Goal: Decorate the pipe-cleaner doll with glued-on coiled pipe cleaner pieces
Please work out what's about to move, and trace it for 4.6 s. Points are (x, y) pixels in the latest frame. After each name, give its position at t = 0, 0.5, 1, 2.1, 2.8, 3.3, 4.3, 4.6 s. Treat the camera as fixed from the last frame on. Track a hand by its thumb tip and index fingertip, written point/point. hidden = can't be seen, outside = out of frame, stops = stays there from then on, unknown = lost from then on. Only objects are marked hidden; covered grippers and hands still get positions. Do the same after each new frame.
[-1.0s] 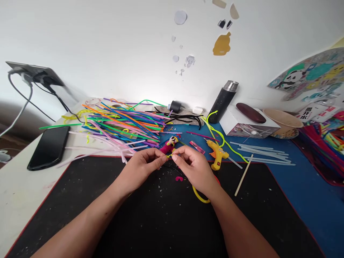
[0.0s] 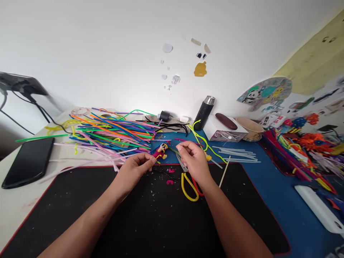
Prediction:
scissors with red and yellow handles: (187, 177) (187, 177) (187, 176) (191, 188) (156, 172) (164, 173) (162, 176) (161, 176)
long yellow pipe cleaner: hidden hidden hidden (136, 187) (123, 186) (124, 182) (133, 159) (134, 160)
left hand: (159, 158)/(153, 166) (158, 157)/(152, 165) (158, 157)/(153, 164) (161, 160)/(157, 167) (149, 150)/(148, 158) (144, 145)/(141, 153) (149, 152)/(143, 159) (148, 155)/(145, 160)
right hand: (177, 145)/(177, 149) (193, 162)/(194, 165) (192, 190)/(188, 178) (190, 196)/(186, 184) (151, 170)/(147, 172) (173, 178)/(147, 178) (151, 177)/(148, 180) (149, 178)/(149, 180)

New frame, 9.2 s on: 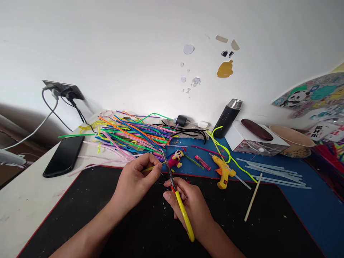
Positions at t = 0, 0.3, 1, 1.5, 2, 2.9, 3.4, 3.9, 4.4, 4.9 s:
scissors with red and yellow handles: (176, 191) (176, 191) (176, 192) (178, 191) (201, 177) (181, 191) (177, 193) (177, 193) (176, 190) (176, 188)
long yellow pipe cleaner: (148, 169) (148, 169) (149, 169) (149, 169) (168, 160) (151, 170) (152, 172) (152, 173) hidden hidden
left hand: (163, 164)/(158, 170) (163, 164)/(159, 171) (163, 165)/(158, 171) (166, 164)/(161, 170) (169, 165)/(166, 165) stops
right hand: (162, 192)/(162, 188) (162, 191)/(163, 188) (162, 192)/(163, 188) (163, 192)/(165, 188) (187, 173)/(186, 173) (166, 191)/(168, 188) (163, 194)/(165, 189) (163, 192)/(167, 194) (165, 188)/(168, 195) (167, 186)/(172, 195)

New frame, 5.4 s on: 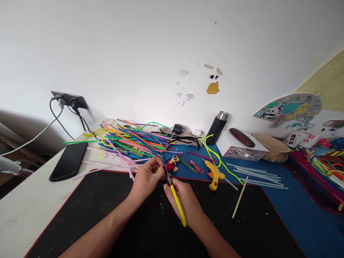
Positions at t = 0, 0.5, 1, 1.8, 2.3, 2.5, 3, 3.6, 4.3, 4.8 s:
scissors with red and yellow handles: (172, 186) (172, 187) (186, 177) (191, 181) (192, 189) stops
left hand: (165, 169)/(163, 169) (164, 164)/(161, 166) (162, 166)/(161, 167) (158, 162)/(161, 163) (154, 160)/(157, 158) (153, 161)/(157, 160) (155, 161)/(160, 157) (153, 162)/(157, 160) (154, 163)/(157, 163) (157, 159)/(158, 151)
right hand: (165, 185)/(170, 193) (159, 184)/(164, 191) (177, 177)/(181, 179) (191, 179)/(188, 178) (166, 159)/(166, 164) (163, 157)/(164, 163) (163, 153)/(162, 157) (163, 155)/(162, 158) (162, 156)/(160, 156) (165, 156)/(167, 159)

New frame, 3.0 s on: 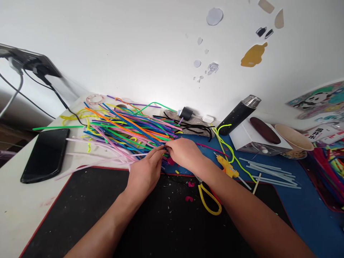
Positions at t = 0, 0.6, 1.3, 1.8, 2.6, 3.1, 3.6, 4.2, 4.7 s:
left hand: (160, 157)/(166, 151) (157, 157)/(161, 153) (158, 159)/(162, 158) (164, 158)/(165, 147) (185, 180)/(182, 180) (184, 180)/(181, 181) (182, 181)/(180, 182) stops
right hand: (169, 147)/(168, 151) (169, 149)/(167, 152) (167, 149)/(165, 148) (174, 157)/(176, 159) (185, 179)/(185, 180) (182, 182)/(184, 183) stops

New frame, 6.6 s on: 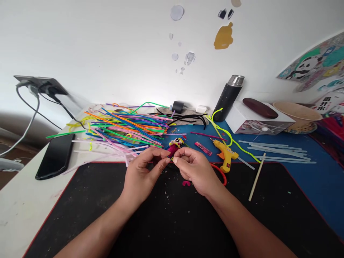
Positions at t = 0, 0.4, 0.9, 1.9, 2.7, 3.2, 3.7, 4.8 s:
left hand: (169, 158)/(169, 156) (169, 160)/(172, 160) (168, 160)/(171, 161) (170, 160)/(171, 159) (171, 160)/(170, 160) (171, 160)/(170, 161) (174, 161)/(171, 163) (169, 163)/(171, 163)

